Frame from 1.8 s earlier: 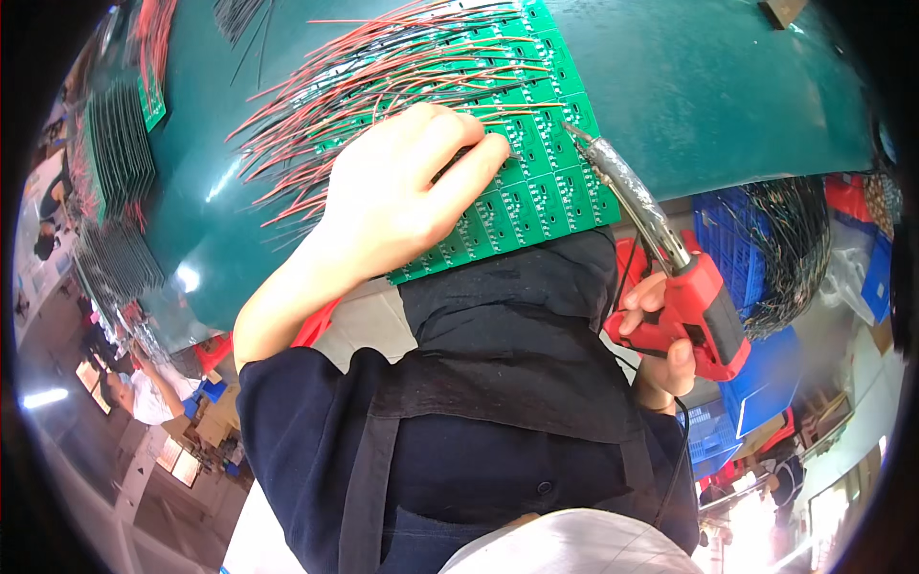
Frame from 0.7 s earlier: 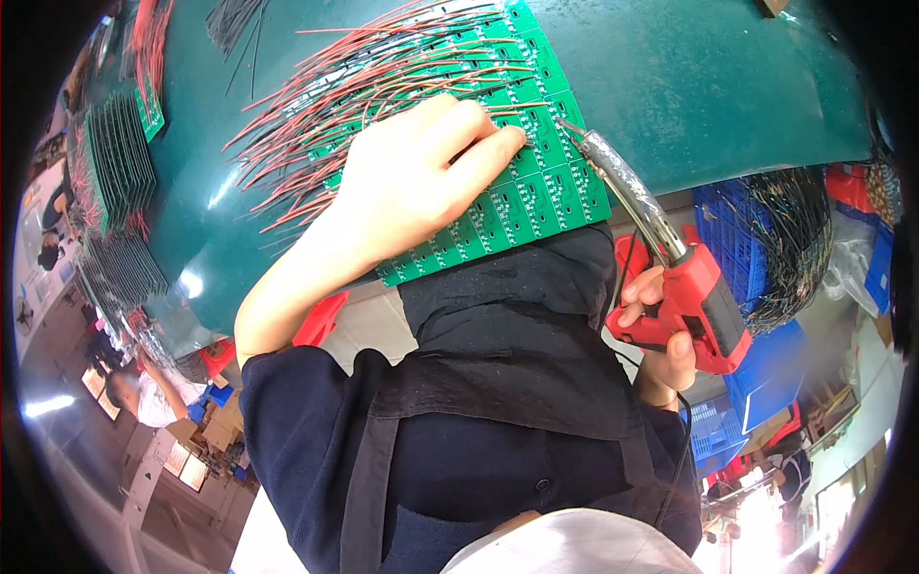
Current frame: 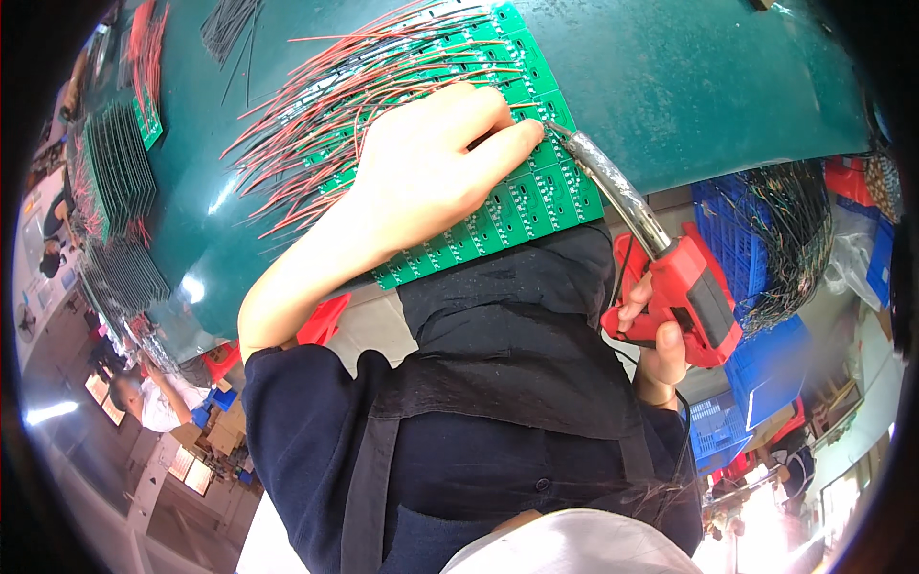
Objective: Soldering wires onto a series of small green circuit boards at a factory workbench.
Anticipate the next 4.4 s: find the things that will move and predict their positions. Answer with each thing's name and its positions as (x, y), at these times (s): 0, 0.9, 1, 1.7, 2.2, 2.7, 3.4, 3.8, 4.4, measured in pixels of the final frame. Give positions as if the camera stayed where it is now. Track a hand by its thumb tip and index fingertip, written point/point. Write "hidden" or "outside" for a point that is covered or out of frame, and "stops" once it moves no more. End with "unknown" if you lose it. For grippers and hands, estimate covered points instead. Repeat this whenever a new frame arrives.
red soldering gun: (678, 273) (698, 280) (695, 271) (871, 351) (820, 286) (667, 269) (518, 282) (508, 282) (517, 285)
bunch of red wires: hidden hidden hidden outside outside (378, 1) (349, 230) stops
left hand: (505, 147)/(530, 131) (361, 61)/(361, 44) (287, 20)/(279, 2) outside outside (254, 40)/(250, 46) (330, 242)/(342, 220) stops
right hand: (666, 332)/(642, 277) (693, 336)/(659, 274) (693, 333)/(659, 269) (867, 392)/(884, 320) (798, 335)/(804, 266) (646, 338)/(631, 258) (513, 334)/(503, 274) (497, 335)/(495, 262) (501, 335)/(505, 265)

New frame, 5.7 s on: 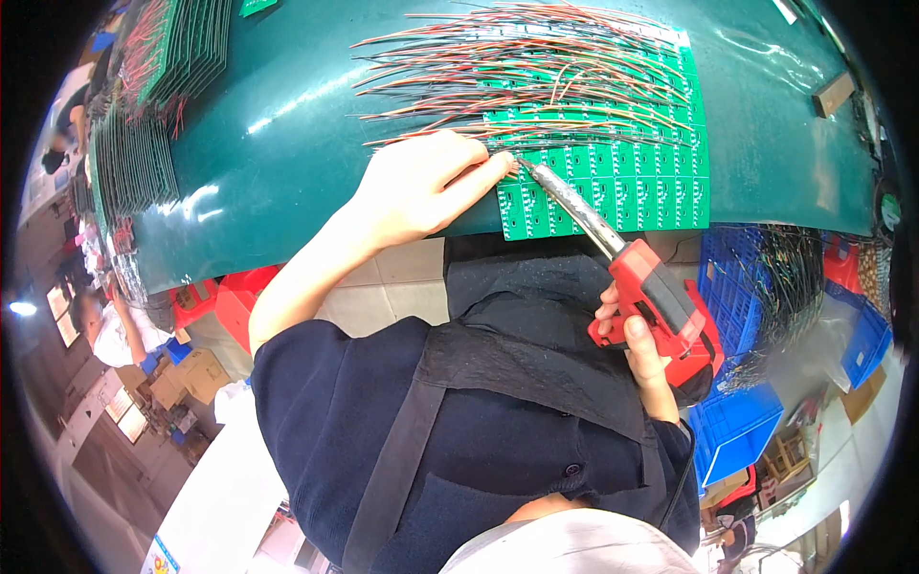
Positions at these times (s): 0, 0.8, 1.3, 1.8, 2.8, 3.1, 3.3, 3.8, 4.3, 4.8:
red soldering gun: (640, 276) (674, 284) (655, 282) (654, 280) (680, 281) (682, 283) (676, 284) (669, 289) (689, 290) (679, 287)
bunch of red wires: (505, 172) (459, 183) (528, 172) (528, 171) (523, 167) (525, 167) (537, 166) (545, 167) (549, 168) (570, 168)
left hand: (475, 182)/(513, 158) (501, 201)/(519, 187) (496, 177)/(531, 156) (496, 175)/(526, 156) (489, 174)/(521, 153) (491, 169)/(523, 152) (504, 166)/(536, 151) (516, 167)/(544, 152) (529, 170)/(555, 151) (533, 169)/(570, 149)
right hand: (622, 319)/(624, 254) (665, 327)/(638, 284) (638, 324)/(635, 262) (639, 320)/(637, 261) (675, 320)/(644, 276) (676, 323)/(646, 279) (670, 324)/(639, 282) (652, 327)/(639, 276) (680, 331)/(651, 291) (673, 322)/(649, 288)

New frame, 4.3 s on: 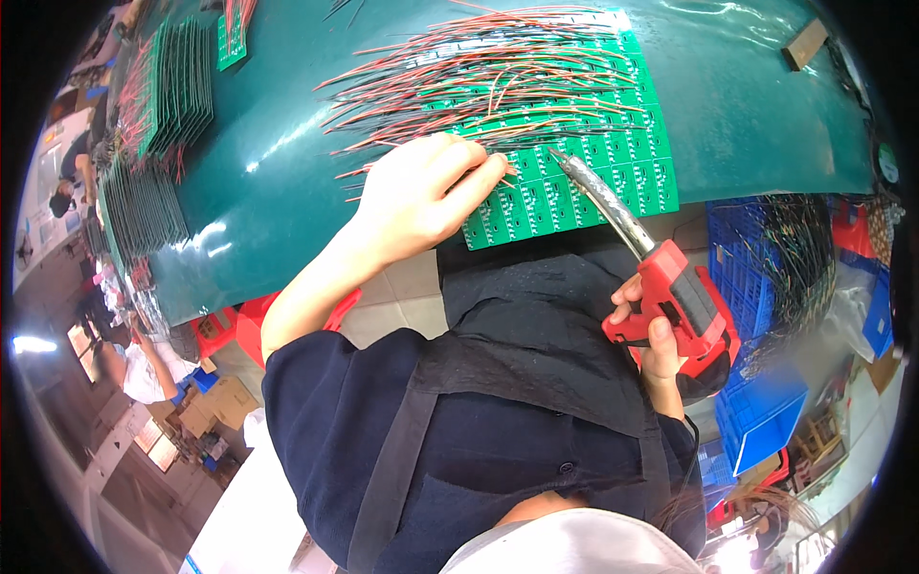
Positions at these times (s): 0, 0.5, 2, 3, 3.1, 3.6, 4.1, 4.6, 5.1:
red soldering gun: (669, 278) (659, 276) (676, 276) (678, 280) (678, 280) (686, 279) (698, 282) (706, 279) (694, 276)
bunch of red wires: (504, 177) (526, 173) (526, 169) (543, 165) (544, 165) (569, 161) (567, 158) (575, 160) (586, 152)
left hand: (487, 181)/(505, 159) (492, 178)/(523, 154) (500, 175)/(522, 153) (513, 167)/(543, 151) (512, 168)/(542, 152) (543, 166)/(569, 149) (542, 164)/(566, 148) (554, 160)/(576, 149) (563, 152)/(591, 142)
right hand: (660, 322)/(632, 284) (653, 314)/(631, 280) (668, 315)/(642, 272) (669, 320)/(642, 283) (671, 319)/(644, 280) (670, 317)/(655, 272) (685, 325)/(662, 277) (695, 319)/(668, 277) (682, 312)/(665, 276)

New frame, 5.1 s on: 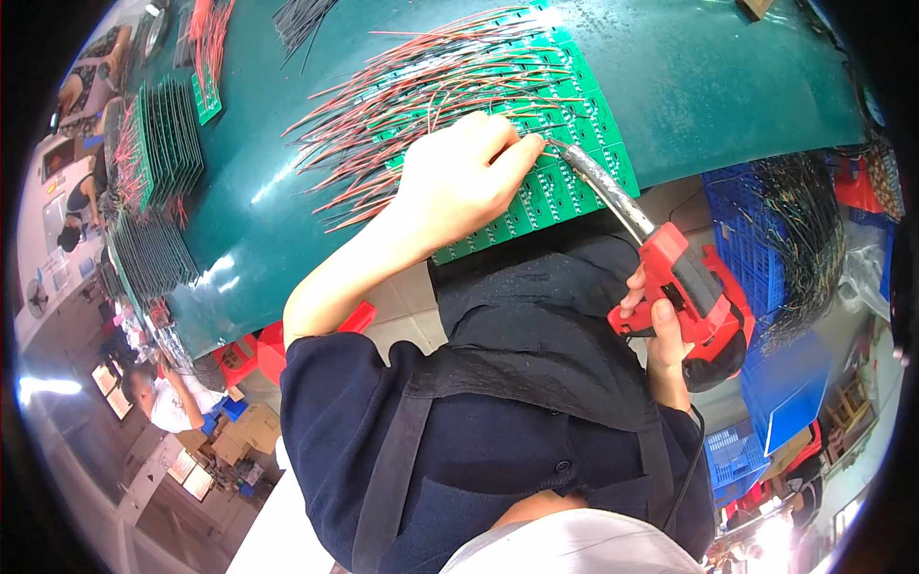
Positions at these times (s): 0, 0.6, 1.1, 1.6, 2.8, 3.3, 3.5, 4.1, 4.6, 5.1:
red soldering gun: (671, 263) (692, 263) (683, 262) (700, 267) (707, 266) (719, 253) (720, 245) (758, 233) (743, 222) (697, 251)
bunch of red wires: (544, 152) (549, 153) (560, 142) (562, 144) hidden (441, 176) stops
bunch of black wires: hidden hidden hidden hidden hidden hidden outside (287, 11) (304, 49) (309, 76)
left hand: (515, 158)/(538, 143) (526, 156)/(543, 138) (540, 144)/(556, 133) (541, 146)/(556, 131) (574, 132)/(566, 124) (406, 49)/(401, 37) (329, 13)/(310, 5) outside (266, 76)/(272, 70) (301, 82)/(300, 72)
right hand: (660, 302)/(642, 266) (679, 306)/(653, 266) (672, 302)/(654, 262) (689, 305)/(663, 262) (691, 304)/(670, 262) (709, 291)/(693, 247) (710, 290)/(691, 244) (741, 280)/(722, 221) (730, 274)/(710, 211) (693, 313)/(664, 250)

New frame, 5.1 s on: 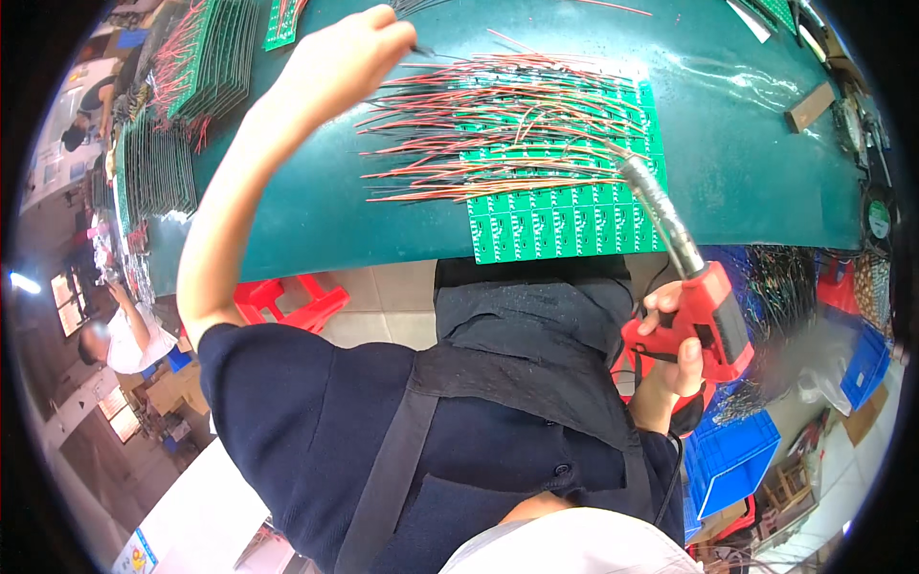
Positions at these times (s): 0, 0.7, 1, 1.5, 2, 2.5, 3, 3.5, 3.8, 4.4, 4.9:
red soldering gun: (701, 297) (586, 294) (582, 294) (603, 295) (603, 299) (600, 304) (609, 304) (617, 307) (610, 304) (632, 306) (625, 307)
bunch of black wires: (419, 50) (460, 219) (462, 219) (461, 216) (479, 212) (480, 211) (480, 212) (496, 210) (496, 208) (496, 209) (514, 207)
left hand: (409, 53)/(413, 43) (428, 226)/(457, 204) (430, 224)/(458, 202) (431, 222)/(455, 201) (451, 220)/(475, 199) (447, 218)/(473, 197) (446, 219)/(473, 198) (466, 221)/(491, 200) (466, 216)/(496, 193) (470, 214)/(492, 196) (485, 213)/(517, 193)
right hand: (693, 343)/(673, 293) (580, 333)/(567, 296) (574, 330)/(565, 298) (588, 339)/(586, 274) (589, 338)/(589, 281) (582, 338)/(587, 279) (589, 341)/(593, 283) (597, 343)/(599, 287) (597, 339)/(588, 303) (616, 343)/(604, 300) (604, 340)/(608, 286)

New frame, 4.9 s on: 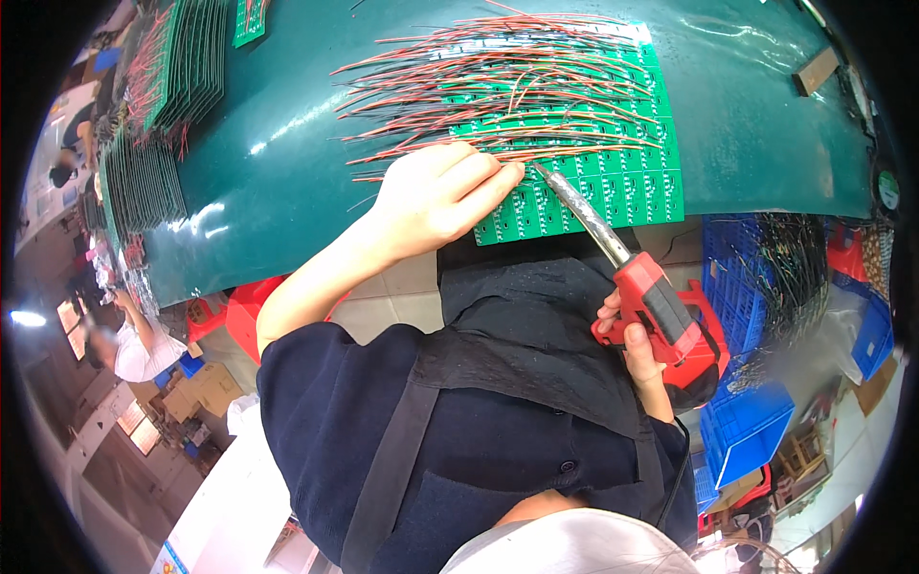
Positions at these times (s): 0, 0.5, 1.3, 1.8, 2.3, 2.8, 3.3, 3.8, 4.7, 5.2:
red soldering gun: (646, 287) (659, 291) (658, 290) (670, 292) (672, 291) (668, 289) (687, 292) (679, 289) (700, 294) (674, 290)
bunch of black wires: (520, 181) (517, 180) (544, 176) (543, 176) (564, 174) (568, 165) (574, 167) (585, 159) (560, 158) (586, 155)
left hand: (488, 188)/(522, 165) (487, 185)/(518, 165) (512, 181)/(543, 163) (515, 179)/(533, 164) (535, 178)/(563, 167) (537, 170)/(564, 158) (542, 170)/(570, 158) (550, 164)/(579, 152) (556, 131)/(581, 106) (573, 157)/(575, 145)
right hand: (625, 325)/(627, 263) (640, 330)/(629, 274) (638, 327)/(639, 274) (652, 332)/(642, 278) (653, 334)/(642, 284) (655, 323)/(636, 287) (674, 333)/(658, 284) (667, 325)/(649, 289) (688, 330)/(665, 288) (657, 327)/(650, 282)

